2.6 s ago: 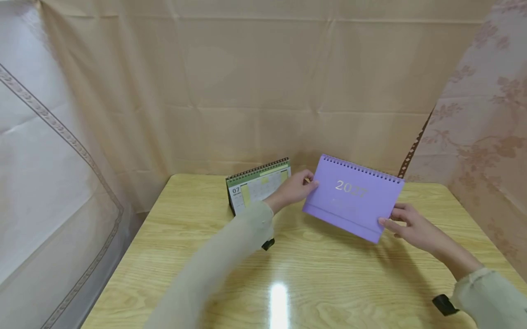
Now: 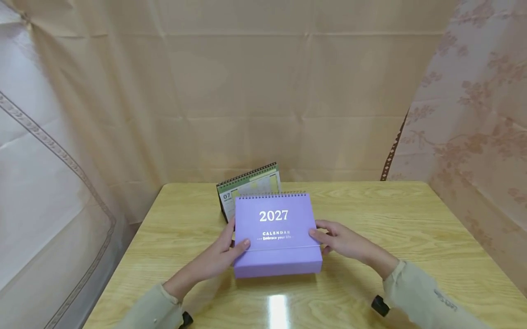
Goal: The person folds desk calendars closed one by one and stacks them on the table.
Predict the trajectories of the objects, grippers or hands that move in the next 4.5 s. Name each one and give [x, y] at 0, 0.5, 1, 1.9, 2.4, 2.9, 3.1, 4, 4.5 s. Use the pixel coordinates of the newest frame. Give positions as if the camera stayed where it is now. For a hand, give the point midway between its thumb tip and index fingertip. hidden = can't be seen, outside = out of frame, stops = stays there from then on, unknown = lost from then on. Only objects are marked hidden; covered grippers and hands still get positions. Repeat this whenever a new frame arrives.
purple desk calendar: [277, 234] [283, 232] [288, 237] [291, 240] [290, 243] [289, 250] stops
left hand: [245, 222] [252, 220] [257, 224] [259, 227] [259, 231] [258, 237] [260, 238] [266, 246] [263, 247]
right hand: [307, 227] [311, 223] [314, 225] [319, 225] [319, 228] [319, 233] [319, 235] [319, 241] [319, 242]

